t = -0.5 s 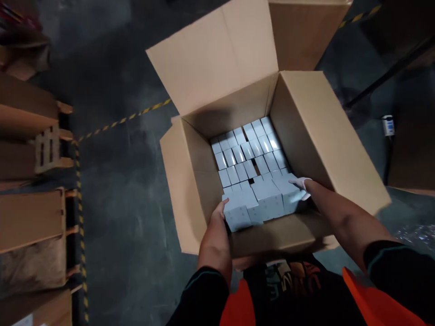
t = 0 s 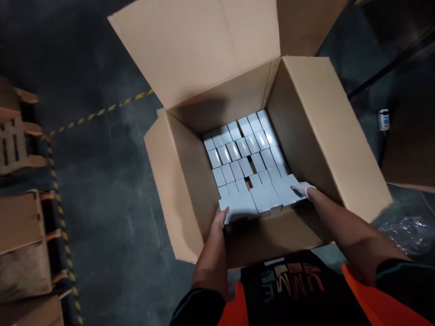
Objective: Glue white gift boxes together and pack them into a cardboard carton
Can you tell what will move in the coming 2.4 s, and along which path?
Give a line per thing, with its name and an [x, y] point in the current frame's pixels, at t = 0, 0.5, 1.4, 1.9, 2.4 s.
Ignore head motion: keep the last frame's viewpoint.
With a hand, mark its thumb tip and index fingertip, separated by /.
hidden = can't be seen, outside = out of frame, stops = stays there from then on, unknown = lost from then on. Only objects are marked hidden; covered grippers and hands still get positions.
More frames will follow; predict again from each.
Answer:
row of white gift boxes: [260, 199] [261, 210] [260, 208] stops
left hand: [229, 201]/[229, 202] [225, 206]/[224, 211] [237, 203]/[230, 197] [253, 219]/[258, 209] [247, 217]/[252, 212]

